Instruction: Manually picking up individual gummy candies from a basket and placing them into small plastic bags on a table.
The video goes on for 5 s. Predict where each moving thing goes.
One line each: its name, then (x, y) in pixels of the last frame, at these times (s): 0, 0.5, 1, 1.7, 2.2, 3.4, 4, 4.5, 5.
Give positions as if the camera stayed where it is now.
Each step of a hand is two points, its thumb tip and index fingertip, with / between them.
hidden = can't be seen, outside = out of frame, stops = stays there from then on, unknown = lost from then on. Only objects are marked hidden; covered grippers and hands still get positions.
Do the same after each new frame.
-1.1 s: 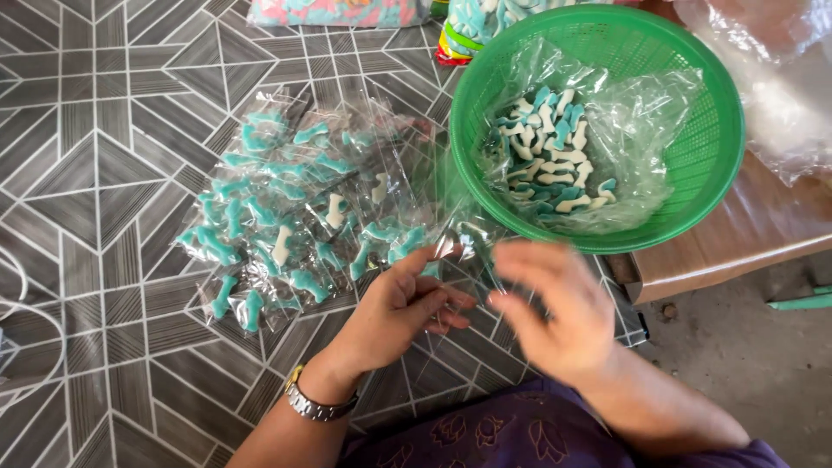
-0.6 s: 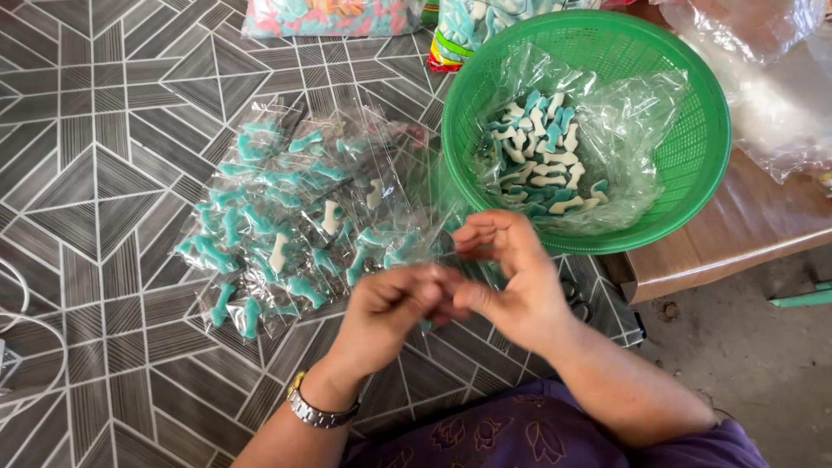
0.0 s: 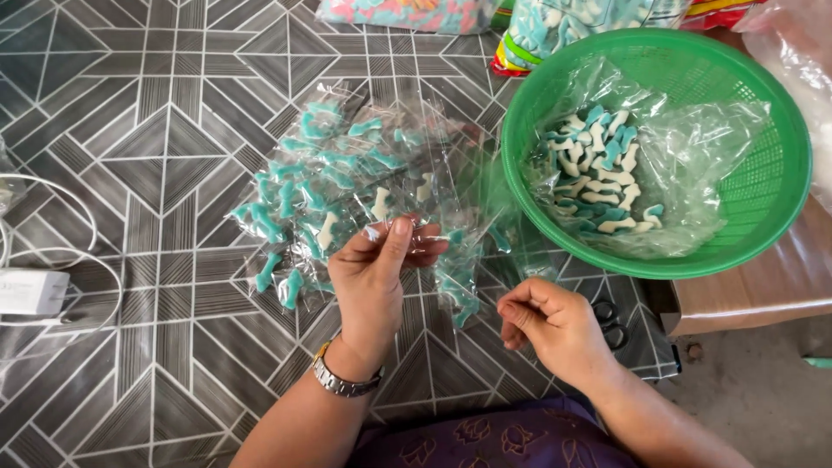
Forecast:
small clear plastic bag: (462, 266) (541, 290) (483, 298) (473, 262) (470, 270) (474, 249) (496, 234) (492, 249) (479, 246)
blue and white gummy candy: hidden hidden hidden hidden (497, 202) (479, 234) (470, 271) (485, 259) (479, 248)
left hand: (404, 222)/(415, 220) (403, 234)/(412, 216) (492, 287)/(500, 287) (466, 251)/(470, 245) (469, 260)/(481, 256) (468, 266)/(473, 236) (491, 292)/(485, 230) (476, 280)/(481, 258) (480, 267)/(471, 267)
right hand: (503, 306)/(497, 311) (576, 283)/(568, 280) (585, 231)/(579, 211) (634, 186)/(633, 178) (519, 195)/(509, 192) (495, 239)/(480, 208) (550, 198)/(561, 212) (524, 232)/(538, 216) (497, 245)/(503, 228)

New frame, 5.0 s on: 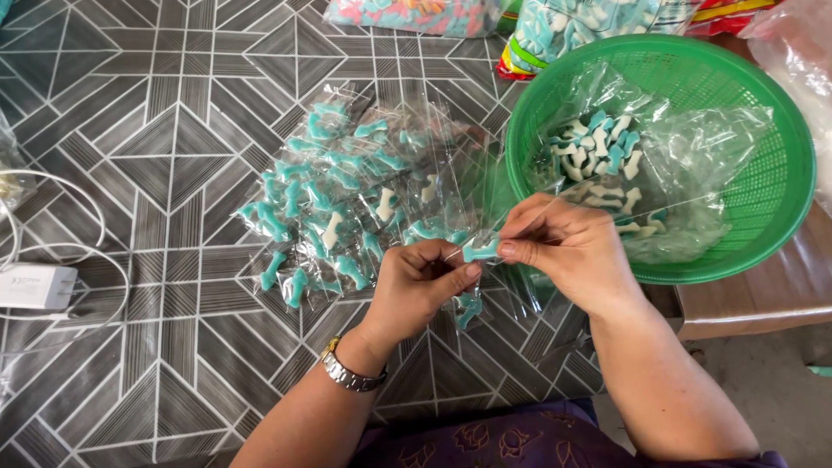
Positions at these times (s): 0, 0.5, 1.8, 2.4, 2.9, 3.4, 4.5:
small clear plastic bag: (481, 250) (482, 269) (454, 241) (479, 241) stops
blue and white gummy candy: (481, 251) (483, 264) (454, 249) (478, 239) stops
small clear plastic bag: hidden hidden hidden (532, 293) (504, 312) (538, 271) (509, 277)
left hand: (482, 270)/(473, 270) (484, 284)/(476, 274) (463, 255)/(467, 236) (467, 259)/(469, 243) (505, 288)/(512, 316) (491, 311)/(520, 275) (418, 239)/(395, 222)
right hand: (499, 249)/(505, 232) (491, 267)/(494, 254) (460, 220)/(464, 217) (530, 280)/(529, 279) (505, 337)/(510, 341) (556, 291)/(580, 231) (525, 290)/(521, 287)

